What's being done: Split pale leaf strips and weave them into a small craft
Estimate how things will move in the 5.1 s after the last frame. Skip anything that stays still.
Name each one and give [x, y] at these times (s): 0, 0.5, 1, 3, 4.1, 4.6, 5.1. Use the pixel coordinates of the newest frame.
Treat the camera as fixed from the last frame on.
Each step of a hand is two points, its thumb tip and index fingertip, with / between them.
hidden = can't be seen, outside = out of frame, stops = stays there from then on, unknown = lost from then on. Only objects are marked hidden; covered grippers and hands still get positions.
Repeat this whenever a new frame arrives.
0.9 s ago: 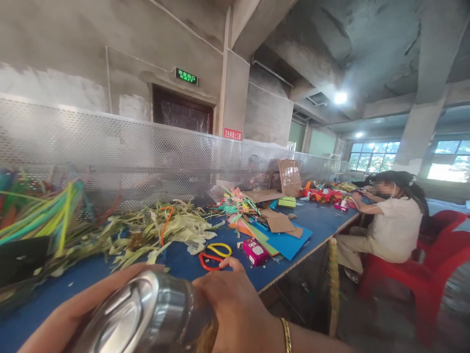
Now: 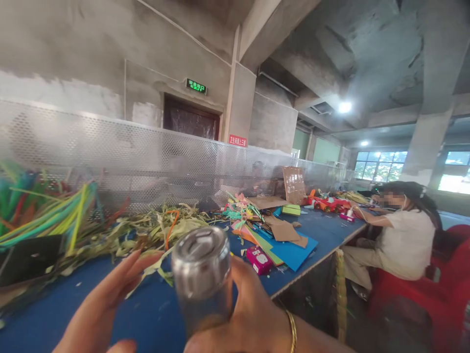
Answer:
glass bottle with metal lid: [204, 286] [226, 206] [212, 211] [215, 208] stops
long brown cardboard sheet: [267, 202] [267, 202] [267, 202] [261, 203] [259, 186] [164, 352] outside
right hand: outside/[194, 280] [223, 209]/[232, 199] [211, 210]/[220, 206] [269, 201]/[265, 194] [263, 198]/[253, 187] outside outside

